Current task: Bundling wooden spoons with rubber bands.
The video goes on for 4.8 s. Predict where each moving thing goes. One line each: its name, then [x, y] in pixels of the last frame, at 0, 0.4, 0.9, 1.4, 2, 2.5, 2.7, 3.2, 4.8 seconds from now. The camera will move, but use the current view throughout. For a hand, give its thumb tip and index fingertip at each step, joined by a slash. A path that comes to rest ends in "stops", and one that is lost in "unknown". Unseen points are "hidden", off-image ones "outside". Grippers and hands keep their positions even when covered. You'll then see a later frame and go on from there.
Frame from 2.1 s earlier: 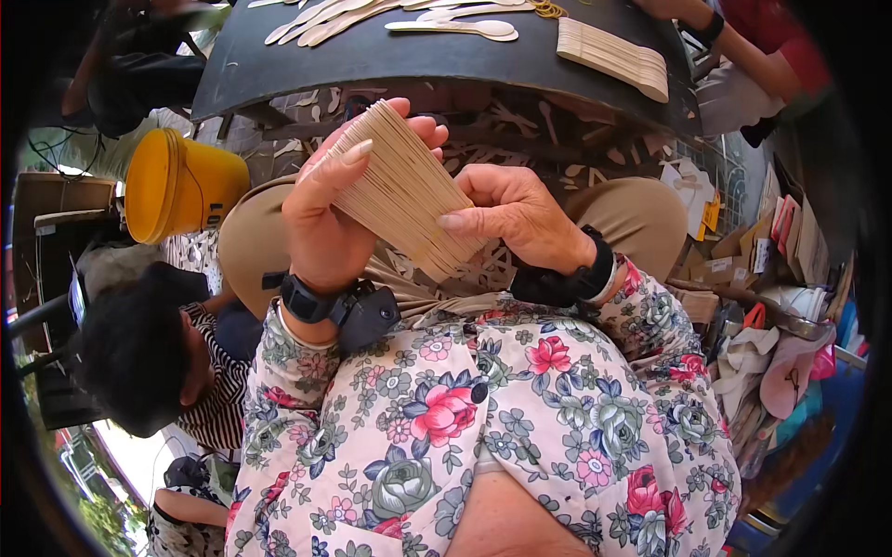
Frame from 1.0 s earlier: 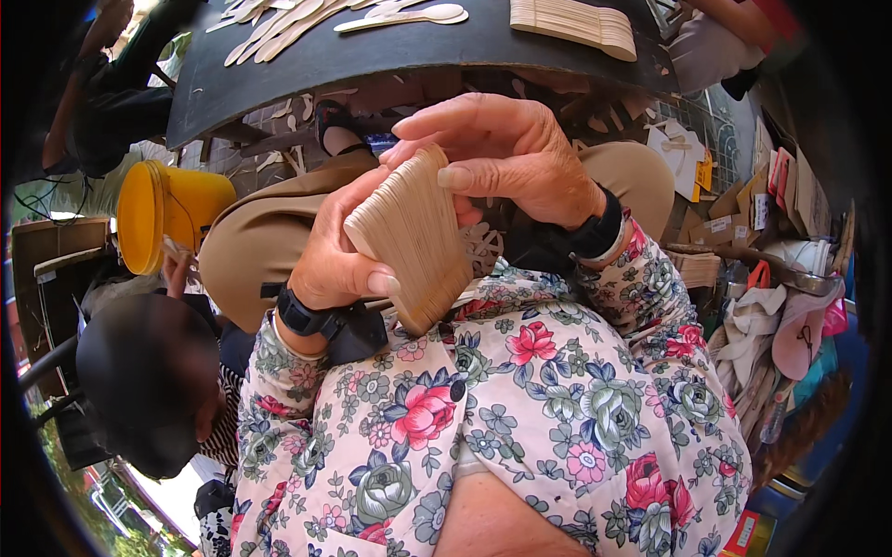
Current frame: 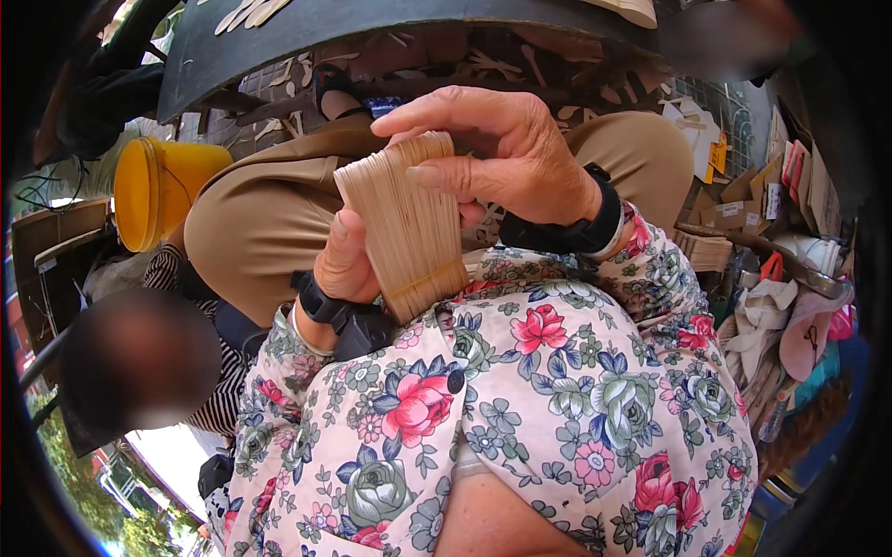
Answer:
left hand: [336, 215]/[434, 161] [334, 222]/[416, 169] [317, 217]/[435, 175] [313, 202]/[437, 160] [304, 190]/[468, 167] [323, 183]/[474, 173] [328, 183]/[477, 175] [328, 187]/[472, 177] [334, 168]/[463, 166]
right hand: [422, 167]/[391, 133] [420, 195]/[394, 167] [418, 189]/[384, 167] [422, 183]/[391, 141] [437, 175]/[408, 152] [438, 144]/[406, 140] [442, 144]/[412, 143] [444, 136]/[410, 161] [416, 185]/[397, 150]

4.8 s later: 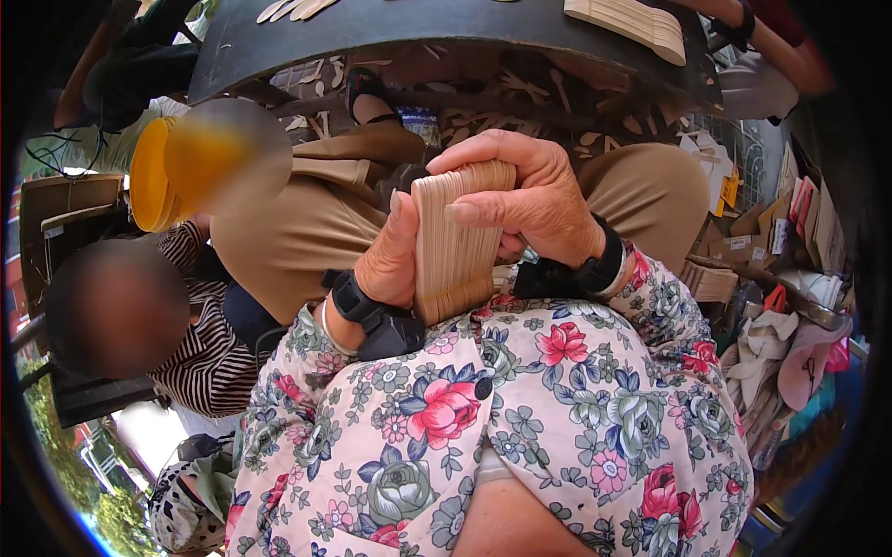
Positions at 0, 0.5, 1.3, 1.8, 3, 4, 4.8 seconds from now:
rubber-banded bundle of wooden spoons: [457, 242] [461, 244] [469, 250] [467, 253] [421, 211] [386, 195] [382, 178]
rubber-banded bundle of wooden spoons: [627, 24] [627, 24] [627, 24] [627, 24] [607, 12] [423, 183] [414, 171]
left hand: [384, 185]/[496, 190] [391, 185]/[489, 185] [428, 202]/[523, 186] [435, 199]/[516, 192] [356, 163]/[440, 144] [377, 203]/[382, 138] [394, 228]/[370, 137]
right hand: [458, 208]/[441, 172] [458, 208]/[443, 161] [486, 205]/[473, 175] [486, 199]/[471, 171] [624, 31]/outside [443, 234]/[431, 111] [441, 238]/[417, 118]

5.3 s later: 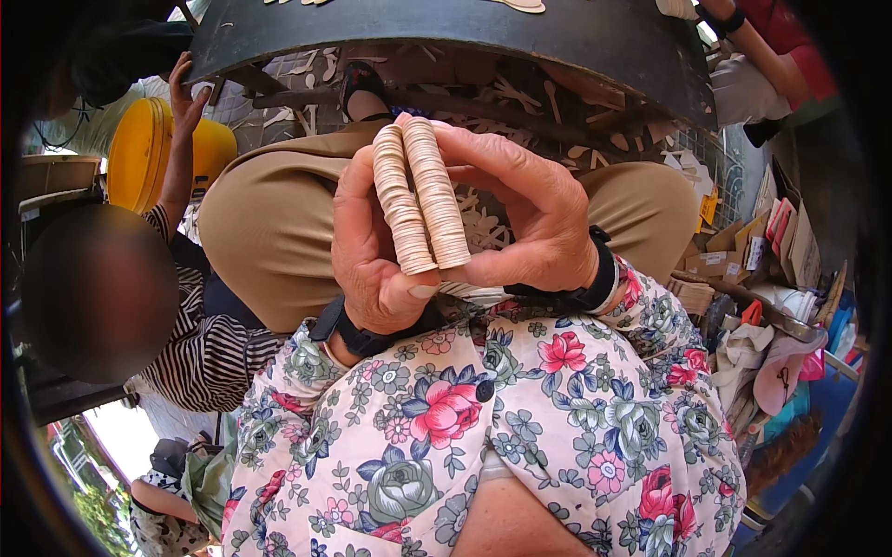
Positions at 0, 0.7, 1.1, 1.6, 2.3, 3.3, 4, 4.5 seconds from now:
rubber-banded bundle of wooden spoons: [400, 199] [396, 178] [401, 225] [390, 298] [392, 241] [405, 210] [419, 194] [481, 202]
rubber-banded bundle of wooden spoons: [436, 195] [435, 182] [444, 223] [439, 298] [441, 243] [591, 27] [605, 28] [605, 28]
left hand: [428, 300]/[367, 134] [403, 256]/[389, 127] [467, 316]/[392, 131] [469, 376]/[399, 197] [454, 342]/[383, 132] [334, 180]/[387, 139] [330, 137]/[403, 125] [417, 126]/[458, 130]
right hand: [453, 265]/[441, 125] [448, 258]/[444, 124] [457, 276]/[464, 154] [444, 297]/[451, 236] [450, 271]/[457, 169] [598, 47]/outside [460, 278]/[456, 184] [513, 270]/[530, 229]

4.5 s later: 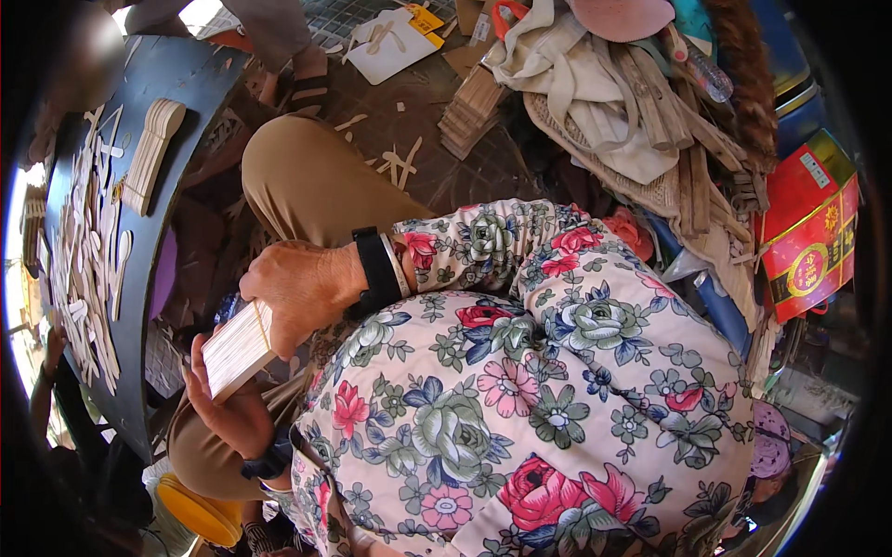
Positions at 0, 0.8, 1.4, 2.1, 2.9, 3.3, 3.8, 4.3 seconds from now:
rubber-banded bundle of wooden spoons: [243, 345] [238, 347] [250, 319] [213, 314] [232, 343] [227, 339] [200, 320] [214, 236]
left hand: [183, 374]/[198, 334] [206, 396]/[208, 377] [230, 368]/[232, 341] [242, 342]/[215, 331] [200, 372]/[205, 341] [204, 361]/[211, 343] [227, 344]/[205, 342] [242, 337]/[218, 330]
right hand: [297, 343]/[280, 305] [253, 335]/[210, 278] [221, 299]/[203, 257] [199, 333]/[184, 277] [242, 330]/[190, 335] [237, 321]/[191, 331] [195, 329]/[209, 304] [205, 246]/[206, 219]

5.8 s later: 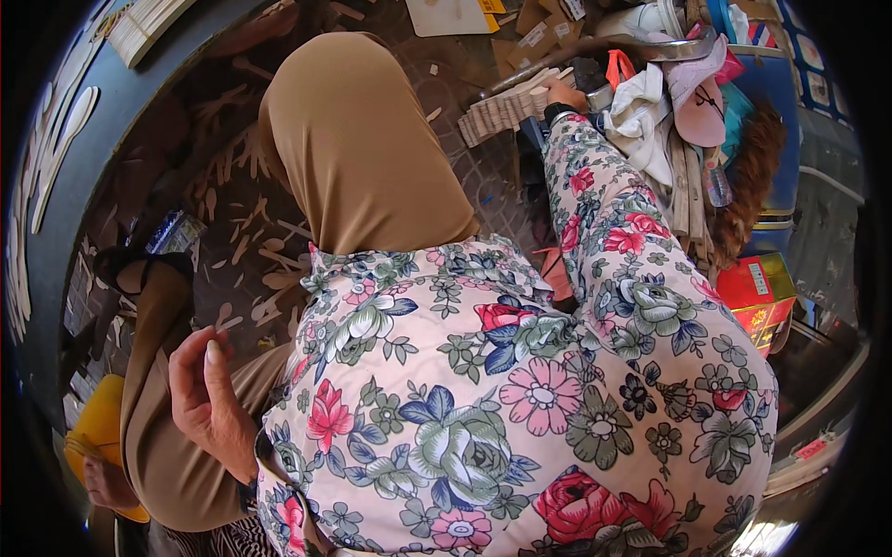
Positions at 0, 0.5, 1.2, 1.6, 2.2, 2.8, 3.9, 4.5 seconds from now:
rubber-banded bundle of wooden spoons: [151, 22] [151, 22] [151, 22] [151, 22] [151, 22] outside hidden hidden
pair of wooden spoons: [60, 153] [60, 153] [60, 153] [60, 153] [60, 153] [60, 153] [80, 219] [50, 228]
left hand: [208, 341]/[210, 325] [220, 349]/[222, 339] [228, 347]/[225, 339] [238, 334]/[233, 326] [205, 306]/[204, 295] [150, 250]/[150, 237] [171, 258]/[172, 249] [135, 274]/[135, 262]
right hand: [543, 82]/[560, 95] [546, 84]/[567, 101] [547, 84]/[568, 105] [573, 134]/[562, 155] [390, 7]/[393, 10] outside [174, 139]/[142, 134] [125, 124]/[137, 127]

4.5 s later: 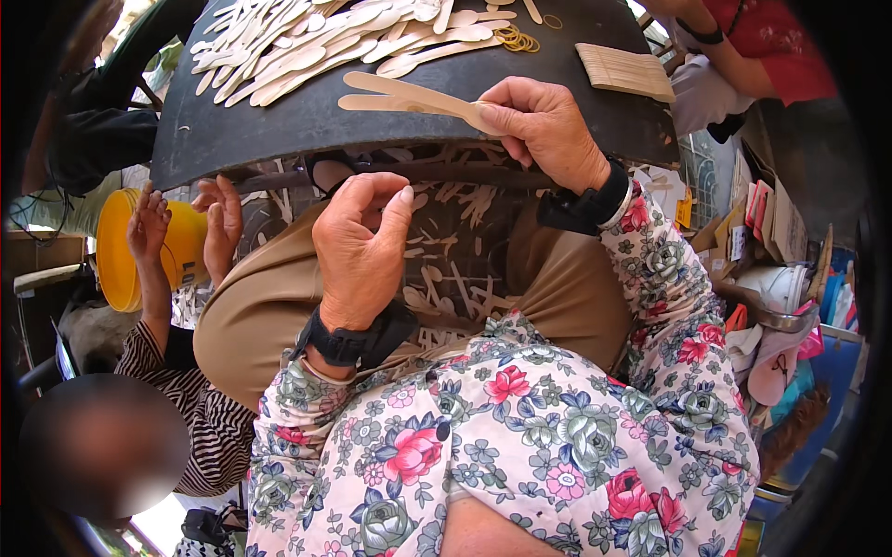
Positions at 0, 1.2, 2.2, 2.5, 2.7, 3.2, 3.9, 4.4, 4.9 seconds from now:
pair of wooden spoons: [425, 102] [429, 229] [383, 222] [384, 222] [383, 223] [378, 216] [324, 198] [384, 208] [395, 211]
wooden spoon: [435, 56] [435, 56] [435, 56] [435, 56] [435, 60] [437, 79] [413, 178] [418, 223] [420, 233]
left hand: [402, 192]/[402, 185] [438, 221]/[453, 225] [399, 202]/[413, 211] [402, 204]/[416, 213] [403, 204]/[417, 214] [401, 198]/[417, 210] [328, 174]/[368, 183] [394, 186]/[424, 205] [410, 199]/[441, 213]
right hand: [483, 109]/[479, 116] [444, 191]/[424, 185] [545, 37]/[546, 39] [526, 26]/[527, 21] [472, 55]/[470, 50] [482, 73]/[475, 71] [457, 148]/[441, 134] [450, 166]/[425, 152] [448, 168]/[420, 155]

